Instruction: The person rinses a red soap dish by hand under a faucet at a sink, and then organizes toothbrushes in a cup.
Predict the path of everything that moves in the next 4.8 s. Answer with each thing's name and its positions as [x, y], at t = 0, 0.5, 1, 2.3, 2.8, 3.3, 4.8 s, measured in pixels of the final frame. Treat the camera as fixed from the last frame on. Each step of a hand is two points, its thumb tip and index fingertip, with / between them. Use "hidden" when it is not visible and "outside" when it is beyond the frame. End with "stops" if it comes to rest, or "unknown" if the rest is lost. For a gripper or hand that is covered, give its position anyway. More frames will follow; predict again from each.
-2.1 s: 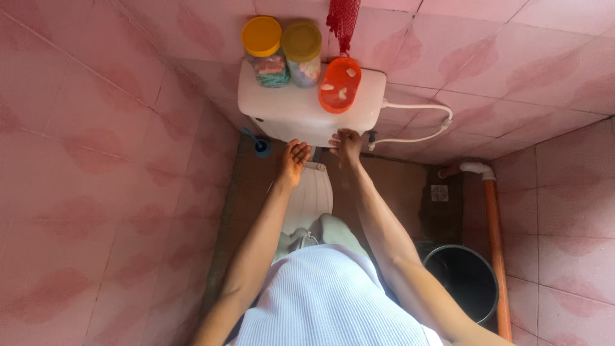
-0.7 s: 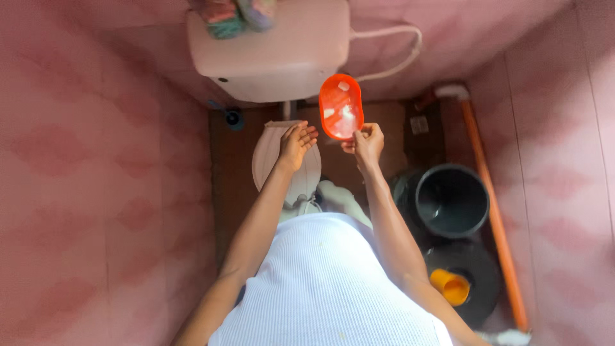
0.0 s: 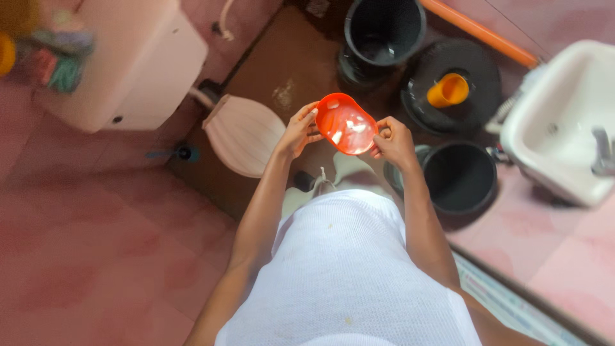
red plastic soap dish: [346, 124] [423, 142] [469, 118] [517, 82] stops
bunch of white soap pieces: [350, 129] [424, 147] [474, 120] hidden hidden hidden hidden
small pale soap sliver: [332, 104] [407, 120] [449, 98] [511, 60] [514, 62] [515, 63] hidden
left hand: [315, 110]/[321, 104] [387, 126]/[388, 117] [423, 115]/[428, 102] [485, 77]/[491, 67] [489, 78]/[494, 66] [495, 77]/[503, 63] [496, 74]/[512, 55]
right hand: [375, 136]/[374, 129] [448, 154]/[446, 143] [496, 128]/[500, 121] [490, 100]/[517, 87] [490, 104]/[518, 87] [482, 105]/[511, 91] [488, 107]/[511, 97]

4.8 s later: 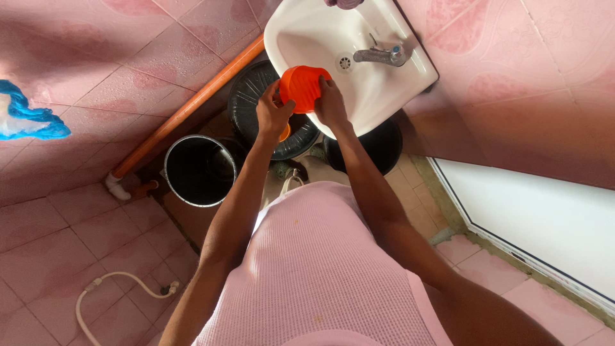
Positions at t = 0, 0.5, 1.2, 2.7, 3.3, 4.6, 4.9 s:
red plastic soap dish: [305, 88] [306, 87] [309, 83] [304, 75] [301, 72] stops
left hand: [291, 102]/[280, 81] [289, 102]/[279, 80] [288, 103]/[281, 86] [289, 91]/[276, 67] [289, 87]/[277, 61] stops
right hand: [323, 98]/[321, 75] [324, 99]/[321, 87] [355, 92]/[347, 73] [303, 101]/[318, 72] [297, 98]/[312, 72] stops

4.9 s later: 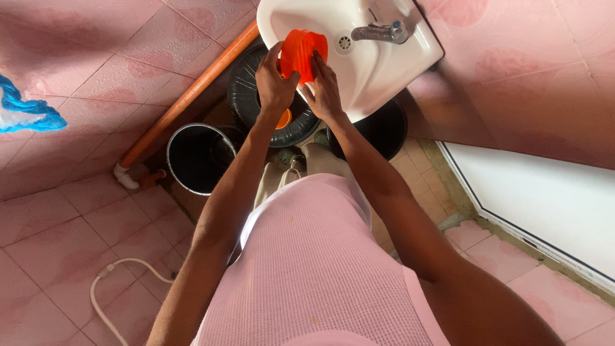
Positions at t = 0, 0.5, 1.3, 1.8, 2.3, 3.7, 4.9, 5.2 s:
red plastic soap dish: [303, 56] [303, 54] [305, 53] [306, 52] [306, 51] [305, 53] [296, 77] [295, 75]
left hand: [294, 72]/[280, 41] [296, 72]/[282, 41] [300, 71]/[286, 40] [301, 71]/[288, 38] [300, 70]/[287, 37] [300, 72]/[286, 40] [278, 92]/[272, 78] [276, 91]/[270, 76]
right hand: [298, 83]/[313, 55] [299, 83]/[313, 54] [303, 84]/[312, 54] [302, 83]/[314, 54] [302, 81]/[314, 52] [300, 81]/[314, 53] [320, 84]/[314, 66] [331, 76]/[315, 71]

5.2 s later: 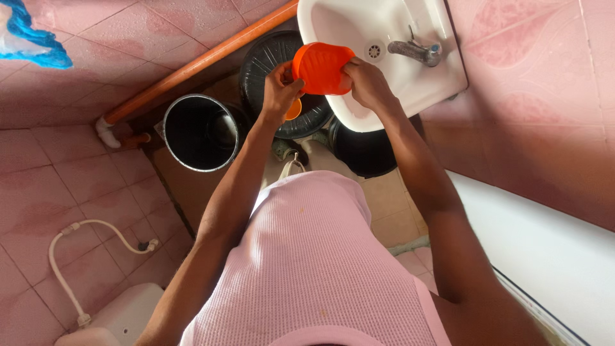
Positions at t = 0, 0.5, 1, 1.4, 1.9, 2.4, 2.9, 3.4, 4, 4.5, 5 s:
red plastic soap dish: [323, 69] [319, 70] [313, 82] [315, 79] [316, 80] [314, 84] [304, 87] [298, 68] [299, 69] [300, 77] [297, 82]
bunch of white soap pieces: hidden hidden [335, 101] hidden hidden hidden [314, 100] [330, 80] [336, 65] [326, 81] [315, 98]
left hand: [302, 80]/[298, 65] [295, 75]/[293, 62] [286, 85]/[289, 74] [283, 83]/[287, 71] [287, 84]/[289, 73] [287, 83]/[288, 79] [281, 77]/[283, 75] [273, 77]/[268, 66] [279, 88]/[274, 69] [278, 83]/[279, 70] [273, 83]/[277, 80]
right hand: [357, 79]/[343, 70] [351, 97]/[337, 85] [336, 117]/[329, 103] [321, 118]/[314, 99] [316, 115]/[309, 98] [312, 118]/[311, 108] [309, 95]/[308, 96] [327, 71]/[323, 68] [330, 67]/[325, 62] [334, 83]/[320, 84] [313, 102]/[305, 98]

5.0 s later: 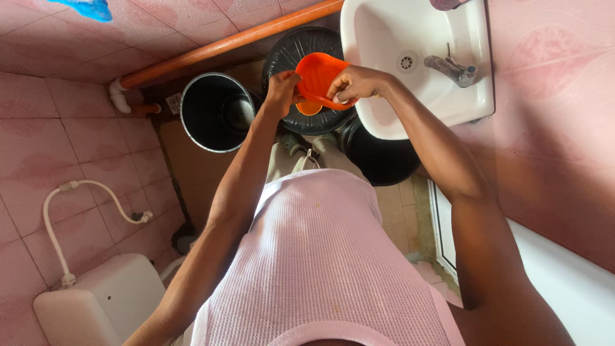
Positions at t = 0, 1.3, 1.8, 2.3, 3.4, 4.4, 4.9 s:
red plastic soap dish: [324, 80] [355, 85] [348, 83] [345, 84] [344, 84] [337, 82] [335, 83]
bunch of white soap pieces: [339, 98] [454, 109] [455, 101] [452, 98] [454, 105] stops
small pale soap sliver: hidden [342, 98] [337, 96] [334, 97] [334, 98] [326, 96] [324, 97]
left hand: [299, 75]/[303, 74] [330, 79]/[328, 69] [323, 77]/[322, 67] [319, 80]/[318, 71] [318, 81]/[317, 71] [310, 79]/[309, 68] [308, 81]/[306, 69]
right hand: [337, 102]/[329, 97] [461, 103]/[459, 103] [464, 106]/[466, 98] [458, 106]/[467, 97] [446, 118]/[450, 114] [432, 94]/[431, 85] [446, 104]/[444, 95]

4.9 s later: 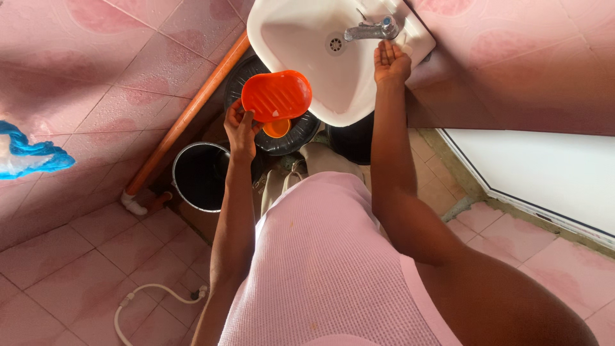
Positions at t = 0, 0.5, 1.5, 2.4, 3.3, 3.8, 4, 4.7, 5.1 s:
red plastic soap dish: [277, 96] [279, 96] [283, 91] [283, 89] [283, 96] [291, 96] [291, 96] [287, 93] [284, 86]
small pale soap sliver: [275, 113] [278, 113] [281, 108] hidden [300, 104] [409, 50] [415, 42] [425, 40] [403, 48]
left hand: [251, 110]/[246, 100] [254, 109]/[249, 100] [258, 107]/[251, 95] [260, 105]/[253, 93] [256, 102]/[256, 100] [261, 101]/[260, 98] [262, 100]/[260, 97] [257, 100]/[256, 97] [258, 96]/[254, 91]
right hand: [399, 49]/[392, 41] [376, 49]/[371, 47] [349, 70]/[347, 65] [286, 122]/[281, 117] [299, 100]/[297, 94] [413, 45]/[414, 39] [420, 41]/[417, 36] [424, 39]/[418, 35] [367, 65]/[367, 63]

